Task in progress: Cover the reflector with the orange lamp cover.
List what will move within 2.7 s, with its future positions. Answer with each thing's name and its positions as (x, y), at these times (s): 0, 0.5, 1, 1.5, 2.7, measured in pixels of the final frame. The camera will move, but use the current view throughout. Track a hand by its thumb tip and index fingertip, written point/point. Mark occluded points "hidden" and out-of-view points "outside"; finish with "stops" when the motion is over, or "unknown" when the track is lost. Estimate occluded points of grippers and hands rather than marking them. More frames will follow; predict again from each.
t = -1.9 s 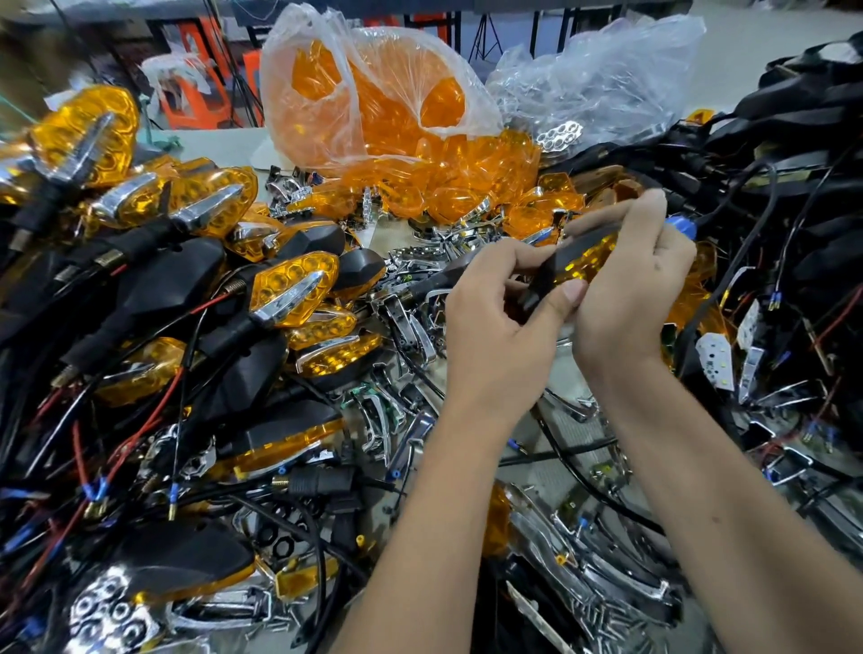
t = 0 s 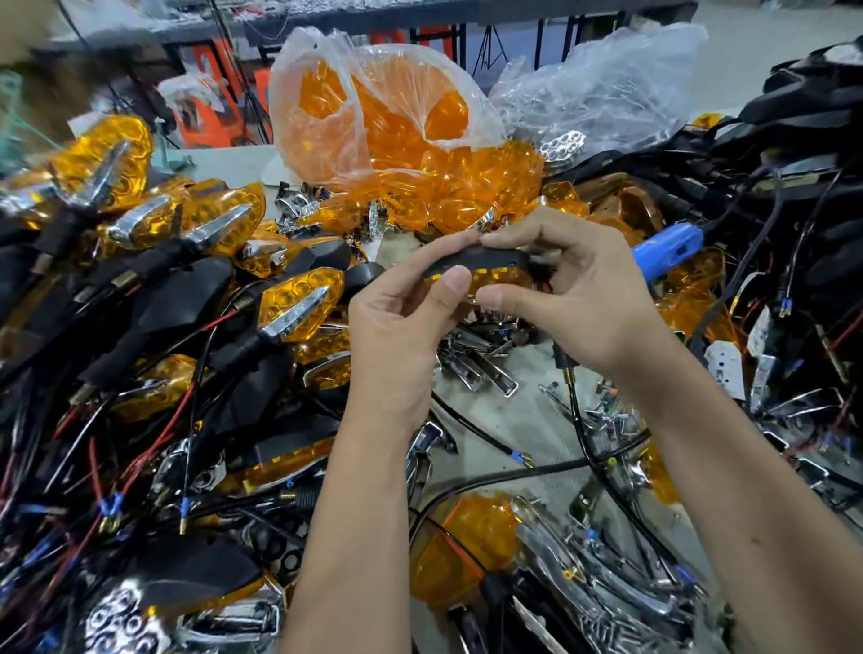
amber and black turn signal with cable: (483, 270) (512, 283) (485, 277) (496, 280) (493, 269)
left hand: (461, 273)/(462, 243) (477, 270)/(485, 241) (454, 273)/(448, 240) (449, 278)/(451, 263) (452, 283)/(451, 255)
right hand: (473, 291)/(481, 248) (523, 238)/(503, 265) (471, 284)/(470, 283) (481, 296)/(500, 263) (484, 286)/(489, 254)

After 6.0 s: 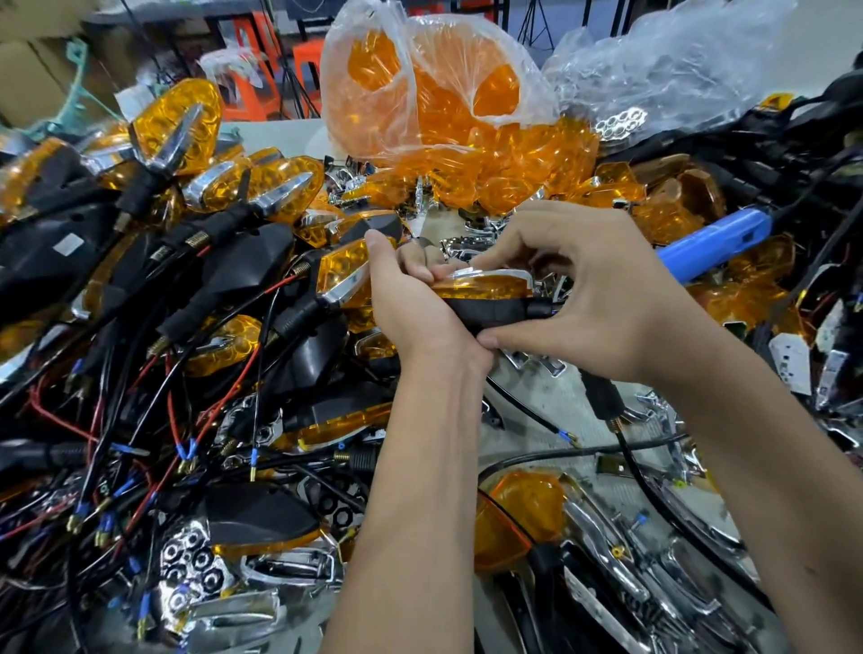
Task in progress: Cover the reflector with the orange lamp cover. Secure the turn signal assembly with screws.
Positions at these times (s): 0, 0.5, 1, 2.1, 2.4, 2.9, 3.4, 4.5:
amber and black turn signal with cable: (485, 297) (519, 289) (497, 285) (526, 252) (481, 279) (478, 295) (500, 304) (516, 310)
small screw: hidden hidden hidden hidden hidden (581, 459) (540, 287) (529, 279)
right hand: (485, 345)/(484, 281) (521, 330)/(531, 269) (497, 314)/(484, 262) (528, 283)/(531, 235) (534, 295)/(526, 258) (584, 481)/(577, 482) (541, 271)/(534, 263) (539, 278)/(536, 276)

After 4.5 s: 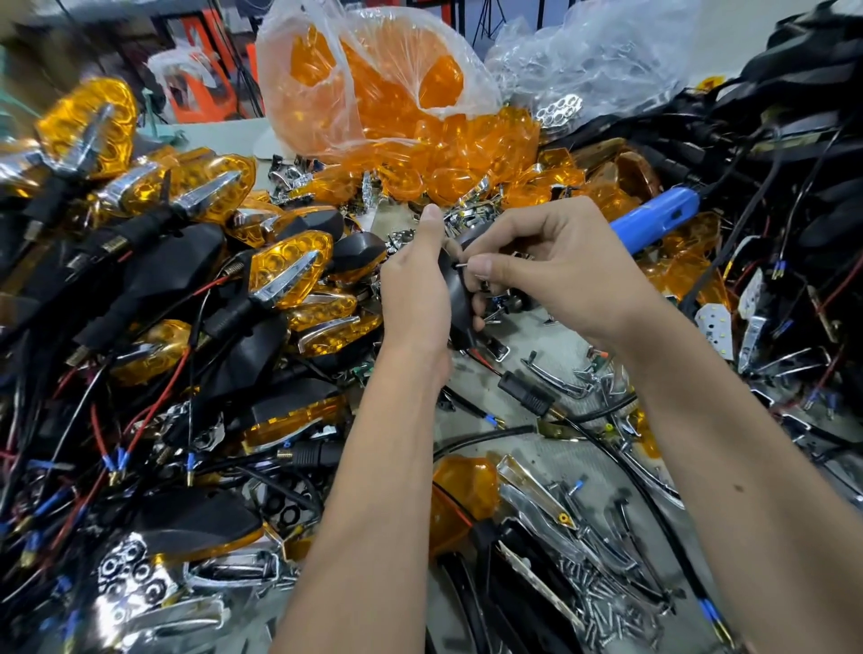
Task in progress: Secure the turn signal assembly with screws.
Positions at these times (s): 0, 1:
blue electric screwdriver: (631, 232) (606, 238)
right hand: (473, 264)/(469, 262) (567, 189)/(602, 221)

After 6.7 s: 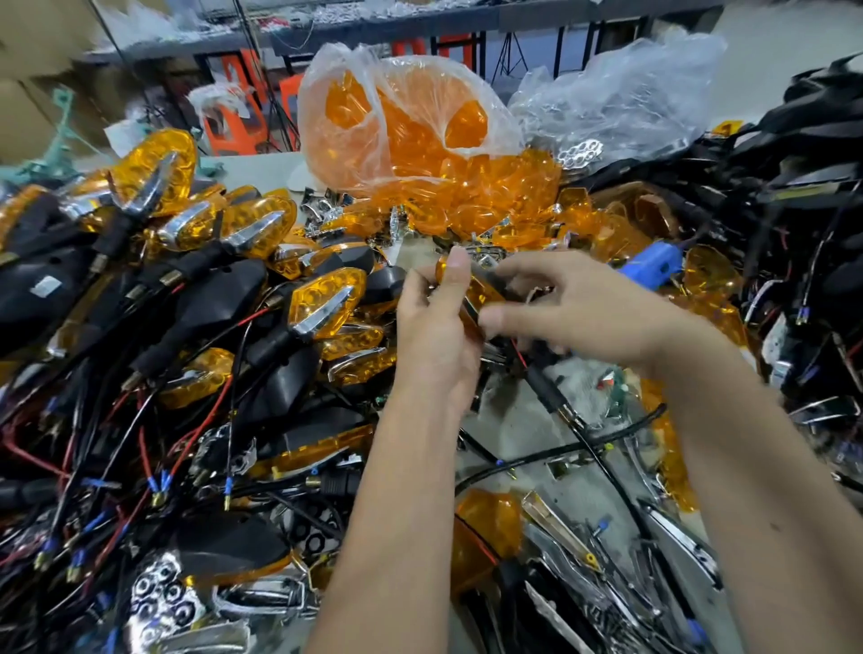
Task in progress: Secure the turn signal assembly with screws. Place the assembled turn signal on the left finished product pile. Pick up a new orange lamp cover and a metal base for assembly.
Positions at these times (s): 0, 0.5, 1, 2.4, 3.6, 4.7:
amber and black turn signal with cable: (472, 294) outside (283, 131) (242, 194) stops
orange lamp cover: hidden hidden hidden (529, 262) (491, 286) (506, 321)
chrome trim strip: hidden hidden hidden hidden (534, 245) (519, 283)
left hand: (463, 254)/(466, 266) (543, 248)/(561, 269) outside/(20, 332) (549, 260)/(530, 242) (463, 273)/(464, 262) (506, 275)/(502, 284)

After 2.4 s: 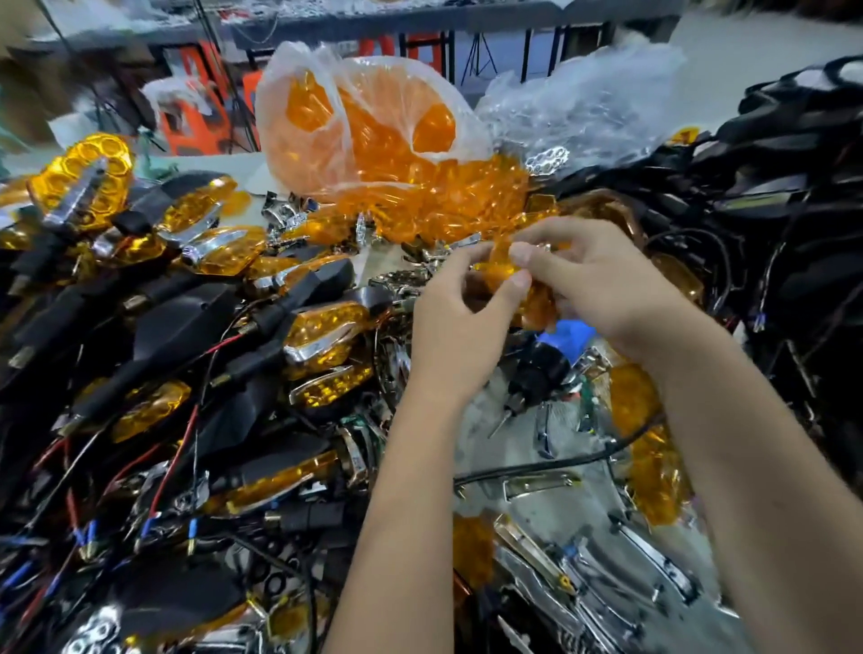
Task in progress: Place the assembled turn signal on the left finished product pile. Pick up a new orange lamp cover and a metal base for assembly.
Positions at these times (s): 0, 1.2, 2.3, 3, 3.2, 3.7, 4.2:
orange lamp cover: (499, 272) (462, 297) (477, 334) (477, 326) (484, 322) (482, 321) (480, 390)
chrome trim strip: hidden (503, 256) (490, 295) (491, 310) (499, 306) (499, 315) (500, 410)
left hand: (519, 273)/(500, 253) (432, 284)/(434, 274) (477, 287)/(473, 296) (471, 280)/(471, 282) (493, 326)/(477, 291) (508, 346)/(480, 313) (450, 293)/(457, 297)
right hand: (508, 249)/(506, 254) (525, 258)/(501, 264) (480, 311)/(472, 280) (497, 295)/(486, 283) (493, 303)/(487, 301) (486, 327)/(505, 320) (487, 410)/(489, 384)

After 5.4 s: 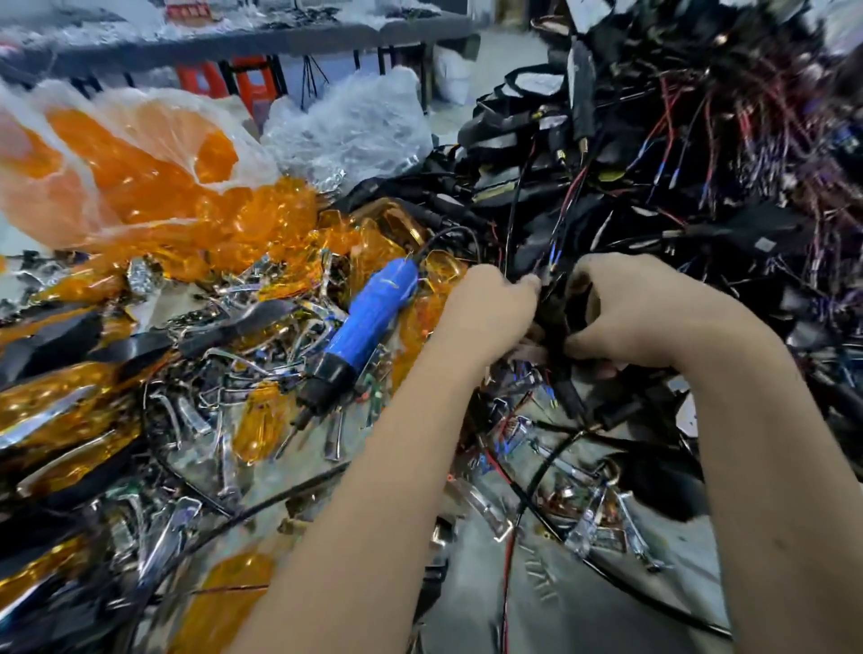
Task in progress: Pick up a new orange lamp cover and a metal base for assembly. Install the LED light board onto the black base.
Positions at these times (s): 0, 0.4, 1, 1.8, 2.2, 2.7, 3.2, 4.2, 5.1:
black lamp base with cable: (553, 324) (421, 300) (213, 352) (216, 332) (241, 342) (227, 342) (228, 339) (245, 365) (216, 384)
white LED board: hidden hidden (215, 338) (246, 339) (236, 330) (224, 329) (226, 327) (256, 370) (218, 379)
left hand: (531, 282)/(522, 316) (415, 236)/(420, 276) (200, 354)/(231, 339) (216, 345)/(249, 333) (237, 348)/(248, 335) (215, 335)/(219, 326) (215, 338)/(208, 320) (246, 359)/(241, 329) (185, 362)/(210, 363)
right hand: (576, 348)/(579, 320) (409, 354)/(422, 263) (208, 291)/(216, 300) (250, 326)/(253, 308) (239, 314)/(238, 304) (219, 299)/(225, 308) (225, 293)/(216, 307) (246, 335)/(241, 349) (203, 277)/(207, 287)

